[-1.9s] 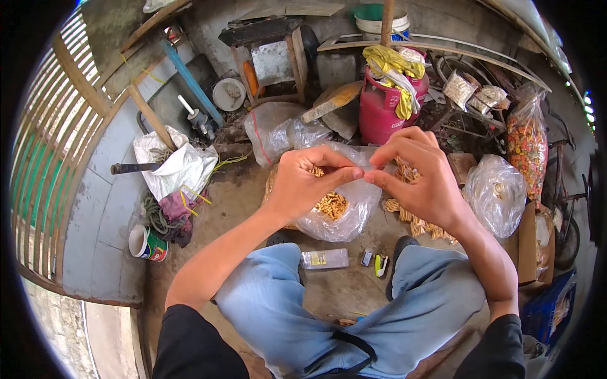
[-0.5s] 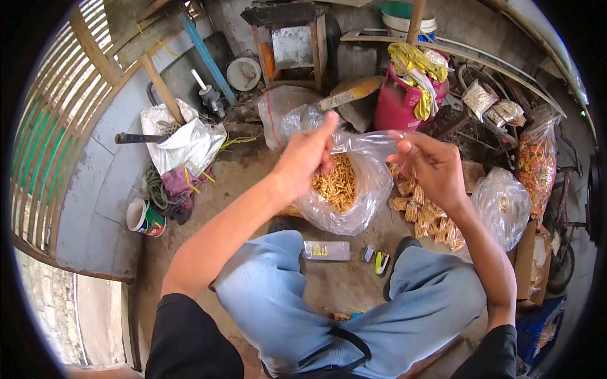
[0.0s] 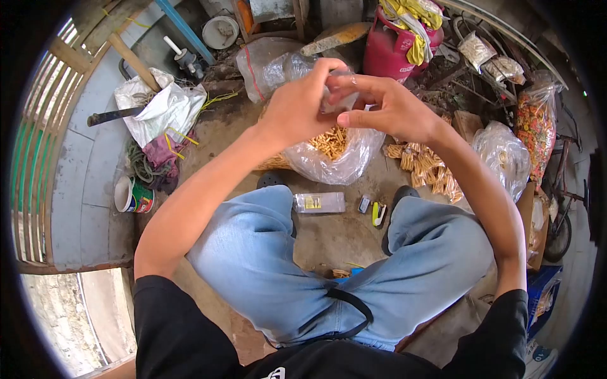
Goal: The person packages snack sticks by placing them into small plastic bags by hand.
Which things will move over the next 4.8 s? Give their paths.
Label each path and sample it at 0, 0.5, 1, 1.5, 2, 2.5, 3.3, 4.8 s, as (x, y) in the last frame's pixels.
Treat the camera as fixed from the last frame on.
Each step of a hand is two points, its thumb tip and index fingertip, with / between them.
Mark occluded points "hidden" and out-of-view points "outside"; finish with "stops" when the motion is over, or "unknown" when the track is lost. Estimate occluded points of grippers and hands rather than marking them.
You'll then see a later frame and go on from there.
small clear plastic bag: (337, 93) (286, 90) (280, 106) (282, 107) (289, 107) (301, 104) (312, 90) (359, 49)
left hand: (346, 118)/(342, 69) (299, 104)/(292, 77) (287, 119)/(281, 99) (287, 122)/(281, 102) (288, 121)/(284, 100) (299, 122)/(296, 99) (314, 112)/(308, 86) (319, 49)/(338, 55)
right hand: (341, 107)/(332, 96) (288, 69)/(283, 77) (315, 131)/(315, 122) (319, 136)/(316, 128) (330, 133)/(327, 124) (323, 126)/(325, 124) (357, 60)/(354, 57) (396, 58)/(389, 50)

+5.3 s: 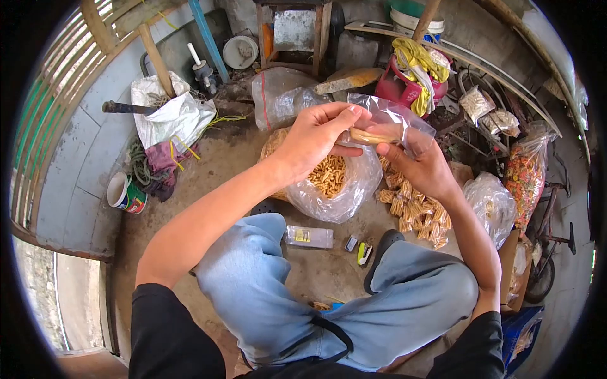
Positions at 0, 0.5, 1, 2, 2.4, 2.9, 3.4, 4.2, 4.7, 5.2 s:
small clear plastic bag: (387, 124) (348, 107) (312, 99) (340, 99) (366, 114) (357, 115) (361, 114) (313, 99) stops
golden snack stick: (372, 137) (342, 123) (302, 117) (327, 115) (350, 128) (354, 131) (358, 131) (297, 119) stops
golden snack stick: hidden hidden hidden (406, 101) (389, 109) (362, 119) (363, 125) (307, 109) stops
left hand: (358, 109)/(369, 116) (334, 110)/(340, 111) (293, 104)/(298, 105) (317, 95)/(325, 99) (341, 102)/(347, 109) (345, 109)/(349, 112) (349, 113)/(350, 111) (292, 100)/(296, 100) (290, 99)/(295, 99) (294, 97)/(299, 96)
right hand: (380, 148)/(371, 129) (366, 118)/(361, 102) (336, 168)/(327, 163) (424, 121)/(422, 118) (411, 123)/(410, 120) (388, 130)/(384, 120) (376, 134)/(373, 117) (346, 176)/(342, 173) (341, 179)/(339, 174) (342, 133)/(341, 135)

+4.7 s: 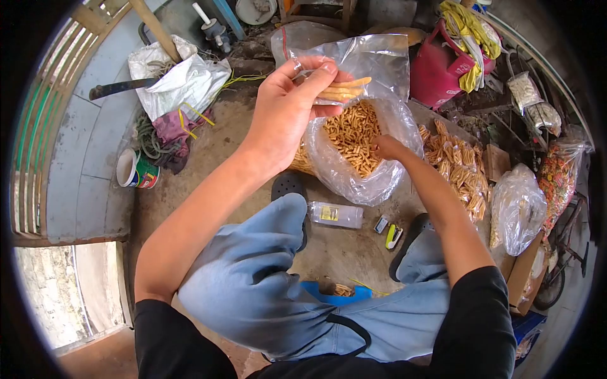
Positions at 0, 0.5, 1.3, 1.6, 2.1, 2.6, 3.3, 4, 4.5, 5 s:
small clear plastic bag: (362, 69) (368, 69) (430, 90) (451, 121) (450, 119) (446, 105) (447, 103) (449, 107) (456, 111) (419, 101)
golden snack stick: (339, 95) (346, 93) (396, 114) (414, 139) (414, 141) (410, 132) (410, 133) (413, 129) (428, 136) hidden
golden snack stick: (351, 83) (358, 82) (414, 106) (431, 134) (431, 134) (429, 125) (429, 124) (433, 122) (448, 128) hidden
golden snack stick: hidden hidden (515, 141) (517, 141) (519, 133) (508, 136) (516, 133) (510, 121) (464, 108) (419, 101)
left hand: (329, 67)/(337, 65) (337, 64)/(344, 62) (394, 78)/(401, 83) (414, 100)/(421, 103) (412, 97)/(421, 101) (405, 88)/(413, 96) (402, 88)/(412, 93) (407, 89)/(413, 92) (422, 95)/(432, 97) (385, 79)/(402, 89)
right hand: (376, 152)/(374, 146) (386, 106)/(385, 108) (526, 134)/(520, 121) (527, 142)/(525, 134) (529, 143)/(532, 129) (514, 156)/(524, 142) (520, 149)/(533, 132) (520, 142)/(530, 122) (494, 131)/(483, 106) (460, 104)/(450, 86)

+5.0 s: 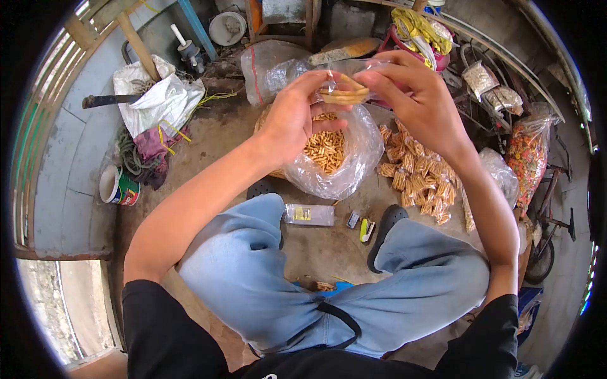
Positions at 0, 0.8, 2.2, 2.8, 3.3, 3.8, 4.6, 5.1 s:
small clear plastic bag: (349, 81) (293, 72) (317, 70) (312, 78) (312, 76) (316, 75) (313, 73) (324, 55)
left hand: (322, 71)/(339, 78) (262, 64)/(273, 72) (282, 59)/(290, 69) (283, 63)/(290, 72) (280, 63)/(288, 73) (281, 63)/(290, 72) (282, 61)/(289, 69) (287, 47)/(298, 57)
right hand: (375, 74)/(369, 65) (331, 149)/(333, 142) (334, 140)/(335, 136) (342, 169)/(344, 148) (337, 162)/(340, 143) (343, 136)/(344, 129) (338, 132)/(339, 129) (367, 80)/(368, 79)

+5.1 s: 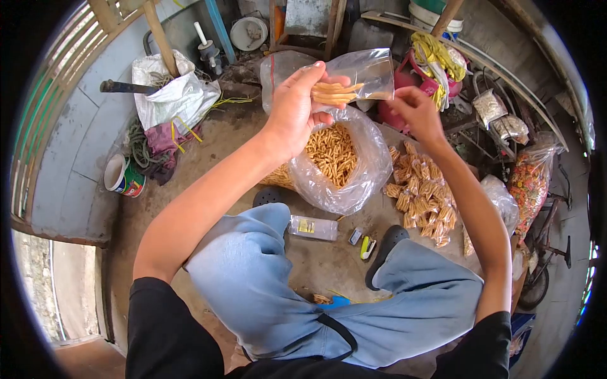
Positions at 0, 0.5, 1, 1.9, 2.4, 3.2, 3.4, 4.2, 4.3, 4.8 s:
small clear plastic bag: (355, 77) (392, 96) (402, 105) (400, 106) (396, 107) (406, 118) (407, 118) (404, 123) (400, 120) (357, 99)
long curved snack stick: (378, 96) (456, 95) (414, 99) (415, 100) (401, 111) (401, 117) (403, 118) (398, 110) (394, 110) (350, 94)
left hand: (321, 64)/(329, 75) (355, 71)/(364, 85) (392, 119)/(383, 97) (384, 114)/(381, 94) (386, 116)/(381, 92) (393, 123)/(389, 99) (396, 127)/(393, 104) (401, 136)/(395, 105) (401, 126)/(395, 103) (340, 90)/(350, 97)
right hand: (387, 103)/(387, 102) (476, 117)/(478, 112) (443, 113)/(445, 104) (447, 114)/(445, 97) (449, 116)/(435, 107) (419, 139)/(414, 115) (425, 135)/(427, 110) (427, 129)/(419, 130) (423, 131)/(415, 130) (413, 103)/(404, 97)

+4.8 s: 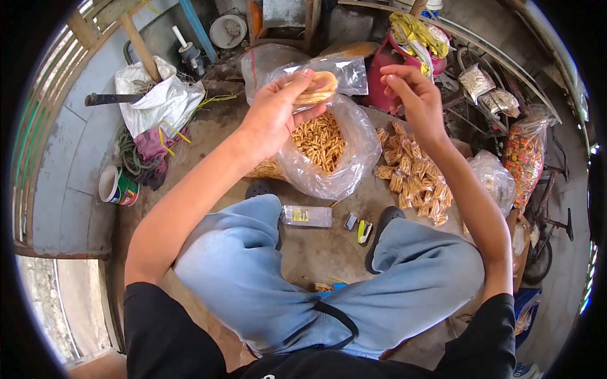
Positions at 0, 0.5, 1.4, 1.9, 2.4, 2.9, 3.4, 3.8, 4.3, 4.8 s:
small clear plastic bag: (329, 80) (293, 80) (330, 71) (374, 83) (376, 92) (363, 94) (366, 91) (365, 85) (340, 77) (306, 77)
long curved snack stick: (322, 76) (286, 74) (325, 64) (365, 74) (368, 82) (356, 82) (368, 77) (369, 68) (339, 64) (300, 64)
golden snack stick: hidden hidden (410, 65) (428, 85) (390, 96) hidden hidden hidden hidden hidden
left hand: (311, 73)/(322, 78) (273, 75)/(283, 72) (303, 59)/(320, 60) (343, 67)/(354, 66) (356, 77)/(367, 74) (367, 94)/(368, 80) (375, 100)/(368, 71) (363, 80)/(366, 72) (330, 73)/(339, 68) (290, 75)/(298, 68)
right hand: (388, 78)/(379, 73) (338, 149)/(340, 146) (435, 70)/(432, 75) (455, 96)/(458, 98) (419, 107)/(423, 102) (395, 104)/(390, 106) (399, 95)/(393, 104) (403, 88)/(387, 95) (399, 80)/(388, 75) (339, 155)/(337, 153)

